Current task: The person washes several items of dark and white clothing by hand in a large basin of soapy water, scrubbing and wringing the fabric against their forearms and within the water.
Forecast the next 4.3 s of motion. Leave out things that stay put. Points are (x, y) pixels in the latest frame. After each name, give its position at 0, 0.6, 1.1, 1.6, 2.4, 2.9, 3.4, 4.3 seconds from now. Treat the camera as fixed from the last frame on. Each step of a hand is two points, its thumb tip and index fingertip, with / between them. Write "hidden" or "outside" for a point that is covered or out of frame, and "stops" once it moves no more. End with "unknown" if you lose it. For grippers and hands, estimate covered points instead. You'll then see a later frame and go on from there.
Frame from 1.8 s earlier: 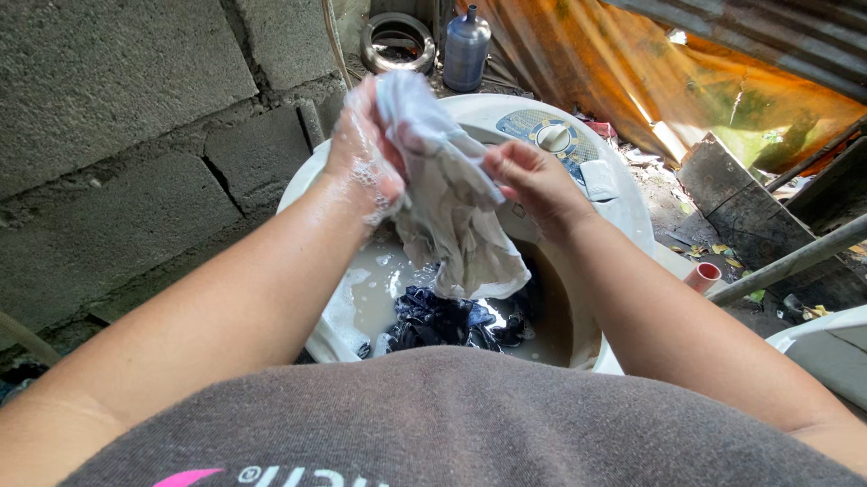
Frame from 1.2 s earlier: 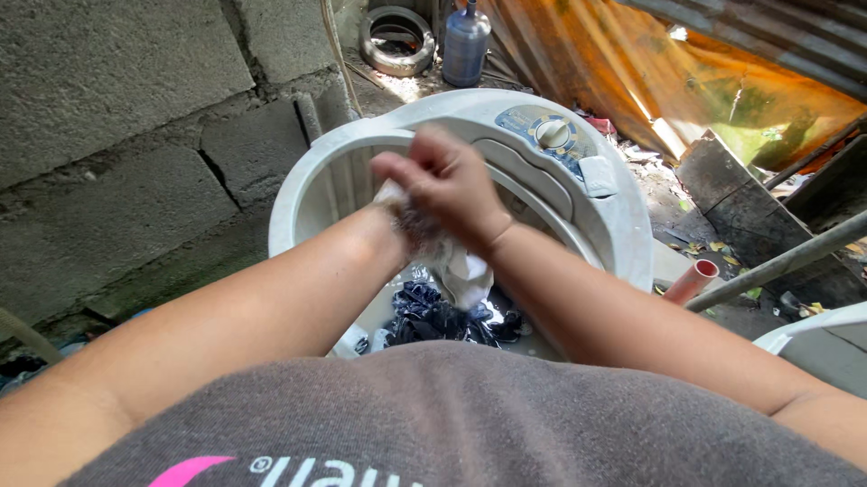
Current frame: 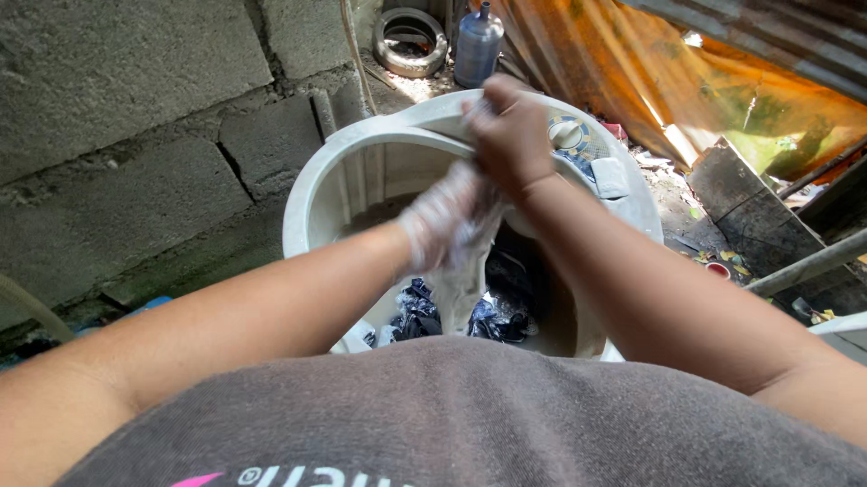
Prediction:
white garment: (463, 243) (443, 206) (430, 277) (436, 209) (471, 248) (466, 193) (470, 268) (481, 199)
left hand: (463, 140)/(487, 164) (418, 89)/(438, 120) (448, 155)/(459, 178) (441, 101)/(442, 140) (445, 136)/(497, 157) (399, 38)/(484, 90) (431, 190)/(456, 186) (417, 112)/(455, 132)
right hand: (448, 100)/(471, 112) (459, 184)/(446, 147) (402, 176)/(408, 173) (454, 155)/(449, 148) (431, 129)/(448, 135) (504, 119)/(477, 116) (401, 144)/(412, 162) (486, 60)/(476, 71)

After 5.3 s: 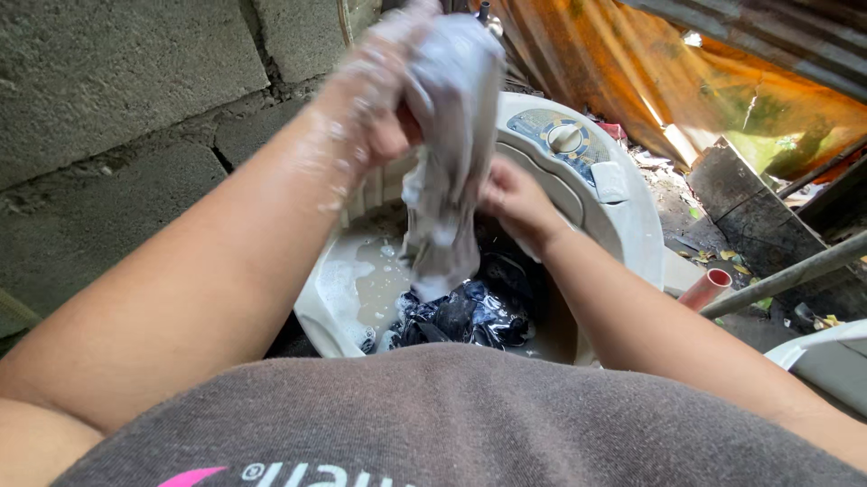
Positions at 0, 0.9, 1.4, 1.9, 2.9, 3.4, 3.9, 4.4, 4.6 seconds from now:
white garment: (450, 149) (440, 247) (455, 281) (443, 245) (449, 247) (449, 264) (453, 248) (420, 202) (430, 189)
left hand: (434, 36)/(448, 75) (404, 155)/(425, 179) (402, 175)/(465, 192) (389, 108)/(446, 139) (476, 140)/(471, 173) (411, 110)/(446, 151) (460, 261)/(442, 270) (392, 77)/(449, 122) (392, 74)/(438, 126)
right hand: (484, 169)/(471, 156) (426, 209)/(457, 197) (370, 173)/(384, 191) (428, 224)/(439, 190) (484, 150)/(467, 155) (419, 126)/(438, 139) (433, 140)/(453, 156) (478, 178)/(460, 180) (507, 146)/(495, 149)

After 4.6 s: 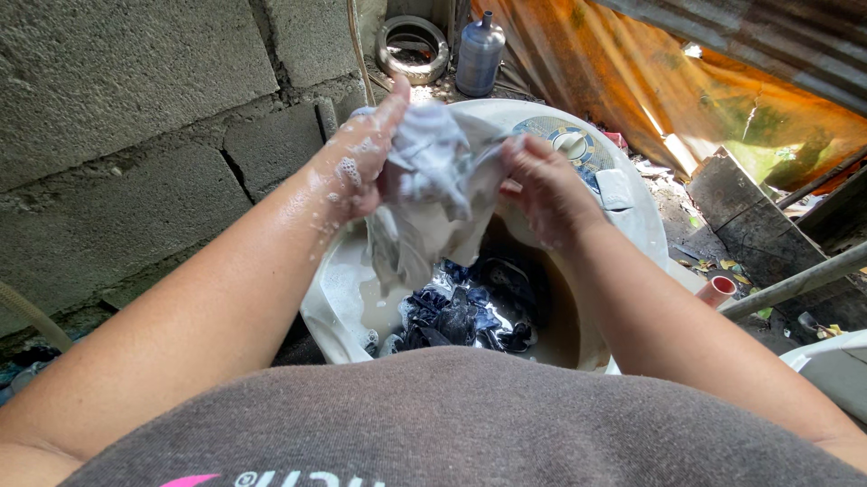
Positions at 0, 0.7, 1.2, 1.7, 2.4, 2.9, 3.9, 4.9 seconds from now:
white garment: (433, 189) (454, 272) (449, 226) (479, 213) (456, 288) (436, 241) (440, 252) (463, 261)
left hand: (398, 75)/(442, 127) (445, 181)/(481, 189) (410, 134)/(472, 154) (430, 158)/(457, 178) (438, 213)/(464, 223) (421, 148)/(436, 181) (408, 126)/(431, 161) (453, 152)/(485, 166)
right hand: (510, 148)/(498, 150) (437, 156)/(451, 169) (502, 155)/(480, 191) (550, 113)/(548, 115) (425, 182)/(446, 195) (453, 161)/(456, 169) (435, 208)/(443, 196) (419, 141)/(447, 158)

